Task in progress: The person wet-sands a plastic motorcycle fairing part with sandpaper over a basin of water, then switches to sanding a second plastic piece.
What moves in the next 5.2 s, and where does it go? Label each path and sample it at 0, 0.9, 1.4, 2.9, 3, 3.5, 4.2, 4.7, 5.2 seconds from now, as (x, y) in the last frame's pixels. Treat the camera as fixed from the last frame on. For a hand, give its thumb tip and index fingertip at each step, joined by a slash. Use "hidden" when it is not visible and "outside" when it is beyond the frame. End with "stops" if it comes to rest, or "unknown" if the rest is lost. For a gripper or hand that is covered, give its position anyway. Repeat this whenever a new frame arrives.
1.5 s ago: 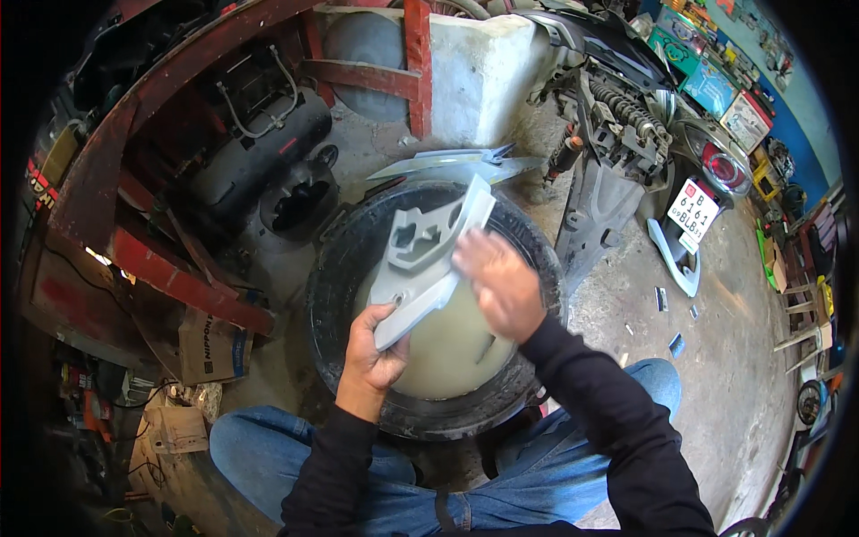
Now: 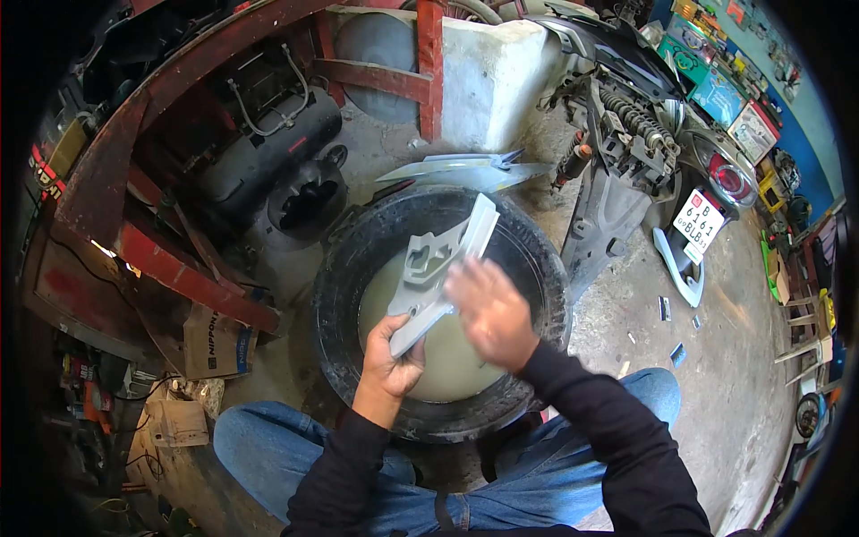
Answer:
light grey plastic fairing part with cutouts: (440, 273) (432, 276) (430, 272) (407, 289) (408, 297) (419, 291) (398, 258) (392, 241) (392, 232)
left hand: (399, 308)/(414, 305) (402, 307)/(412, 304) (399, 305)/(411, 304) (412, 295)/(430, 283) (411, 294)/(429, 280) (416, 292)/(436, 280) (405, 282)/(436, 262) (407, 290)/(417, 261) (409, 295)/(419, 264)
right hand: (465, 307)/(447, 280) (462, 309)/(444, 279) (473, 301)/(452, 277) (448, 330)/(433, 303) (464, 315)/(447, 288) (467, 314)/(455, 290) (465, 327)/(445, 306) (488, 291)/(463, 244) (459, 336)/(418, 313)

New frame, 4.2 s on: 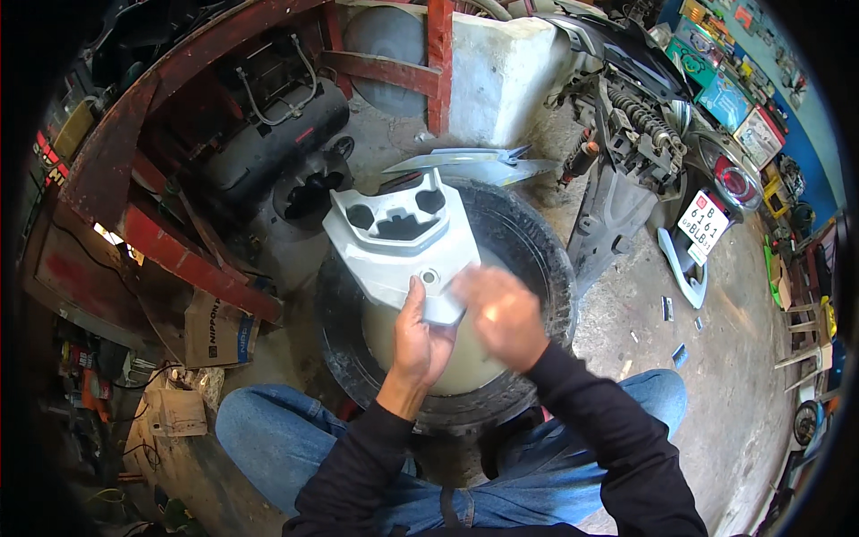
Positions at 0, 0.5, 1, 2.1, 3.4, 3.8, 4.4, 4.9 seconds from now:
light grey plastic fairing part with cutouts: (405, 248) (400, 232) (400, 223) (398, 242) (384, 269) (381, 272) (388, 267) (388, 267)
small dark piece of sandpaper: hidden hidden hidden hidden (471, 256) (437, 303) (473, 259) (476, 249)
left hand: (412, 273)/(443, 254) (413, 280)/(423, 253) (415, 286)/(426, 256) (349, 270)/(406, 237) (424, 292)/(433, 262) (416, 298)/(426, 267) (423, 301)/(435, 268) (419, 301)/(434, 270)
right hand: (470, 319)/(450, 297) (493, 284)/(471, 237) (464, 329)/(424, 303) (488, 294)/(456, 264) (475, 279)/(469, 245) (453, 319)/(436, 293) (485, 277)/(476, 249) (484, 267)/(478, 237)

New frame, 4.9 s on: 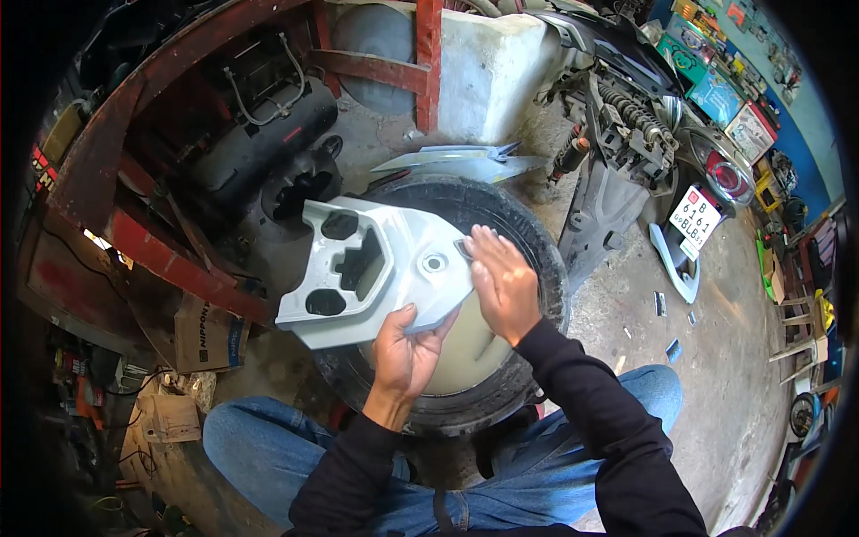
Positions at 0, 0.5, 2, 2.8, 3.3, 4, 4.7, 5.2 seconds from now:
small dark piece of sandpaper: (464, 250) (466, 255) hidden (464, 264) (449, 284) (426, 313) stops
left hand: (408, 304)/(423, 272) (406, 303)/(416, 270) (410, 297)/(424, 263) (401, 286)/(432, 259) (391, 283)/(430, 260) (395, 288)/(431, 266) (391, 286)/(428, 260) (384, 283)/(418, 260)
right hand: (473, 267)/(466, 237) (472, 276)/(469, 243) (465, 278)/(461, 244) (467, 290)/(453, 266) (457, 303)/(439, 279) (447, 318)/(432, 294) (441, 330)/(423, 307) (439, 330)/(421, 305)

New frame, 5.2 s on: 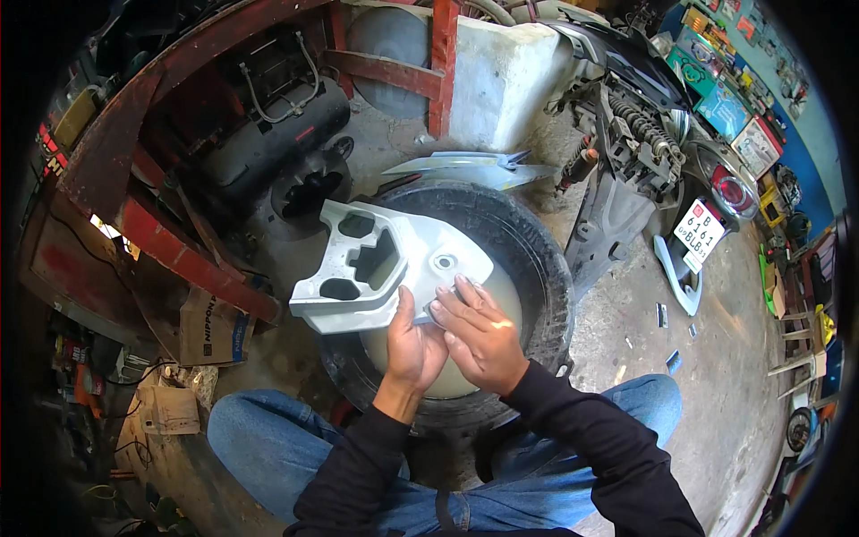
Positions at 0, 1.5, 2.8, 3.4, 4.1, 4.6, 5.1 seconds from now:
light grey plastic fairing part with cutouts: (389, 266) (388, 276) (382, 283) (387, 277) (389, 266) (397, 262) (394, 261)
small dark piece of sandpaper: (436, 309) (432, 310) hidden (458, 286) (448, 291) (465, 276) (472, 272)
left hand: (400, 281)/(434, 259) (404, 288)/(440, 264) (399, 288)/(432, 265) (400, 288)/(434, 267) (402, 295)/(423, 267) stops
right hand: (452, 329)/(436, 304) (444, 333)/(430, 308) (456, 313)/(448, 284) (453, 318)/(442, 291) (446, 338)/(432, 311) (460, 315)/(446, 287) (462, 321)/(451, 293)

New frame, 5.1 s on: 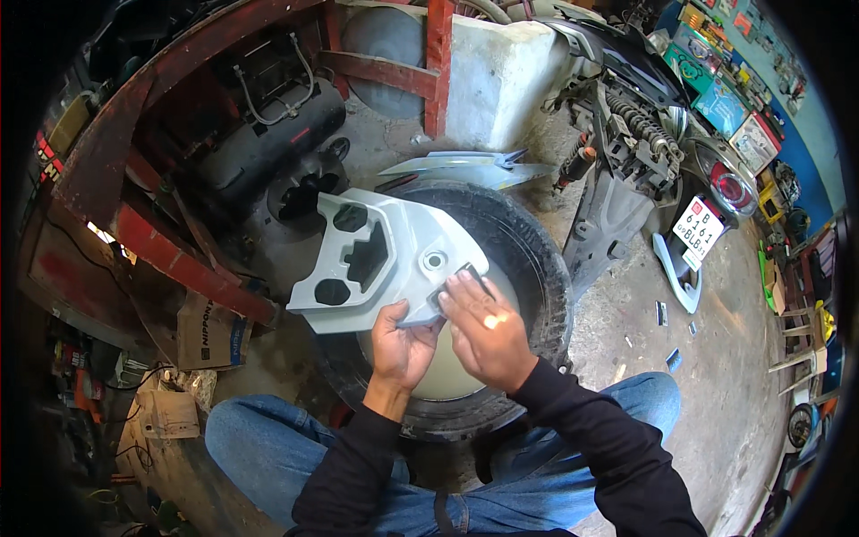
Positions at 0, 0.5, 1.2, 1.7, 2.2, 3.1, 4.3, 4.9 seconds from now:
light grey plastic fairing part with cutouts: (387, 262) (389, 259) (397, 274) (398, 287) (401, 291) (406, 294) (423, 284) (427, 275)
small dark piece of sandpaper: (466, 273) (461, 288) (449, 287) (454, 272) hidden hidden hidden hidden
left hand: (401, 296)/(421, 264) (392, 291)/(415, 263) (400, 295)/(424, 267) (396, 295)/(421, 269) (402, 296)/(428, 275) (409, 300)/(436, 278) (422, 291)/(449, 297) (402, 285)/(433, 299)
right hand: (456, 322)/(445, 294) (473, 325)/(454, 301) (448, 339)/(435, 307) (454, 319)/(441, 286) (446, 329)/(429, 302) (472, 298)/(463, 268) (496, 272)/(488, 264) (499, 263)/(491, 255)

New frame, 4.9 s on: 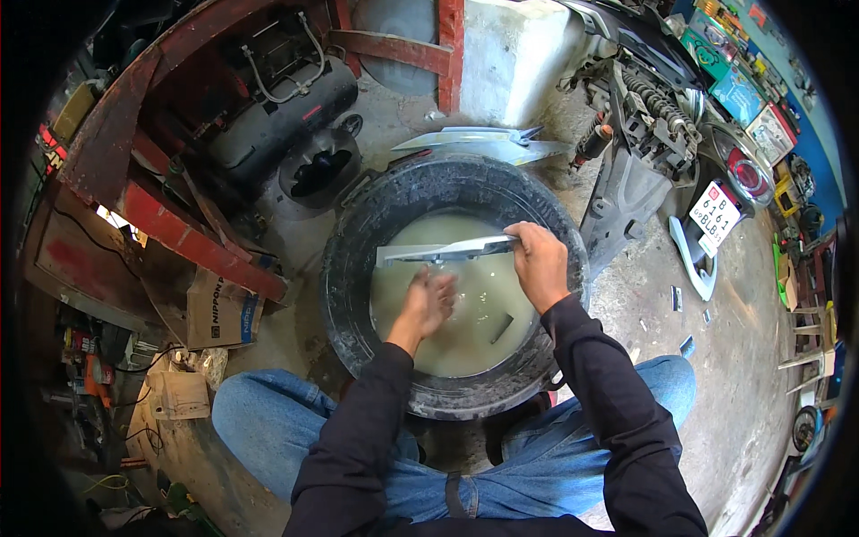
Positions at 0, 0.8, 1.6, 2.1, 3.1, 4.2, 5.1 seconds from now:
light grey plastic fairing part with cutouts: (446, 250) (468, 243) (451, 259) (444, 289) stops
small dark piece of sandpaper: hidden hidden (499, 219) (509, 273) hidden (492, 233) (443, 284)
left hand: (420, 262)/(451, 275) (454, 244)/(443, 232) (445, 279)/(459, 254) (449, 319)/(452, 288) (437, 290)/(439, 282) (440, 295)/(439, 292) (439, 295)/(433, 288)
right hand: (519, 240)/(512, 231) (536, 228)/(529, 220) (510, 239)/(507, 213) (510, 277)/(508, 272) (474, 277)/(471, 250) (499, 246)/(496, 227) (461, 294)/(455, 267)

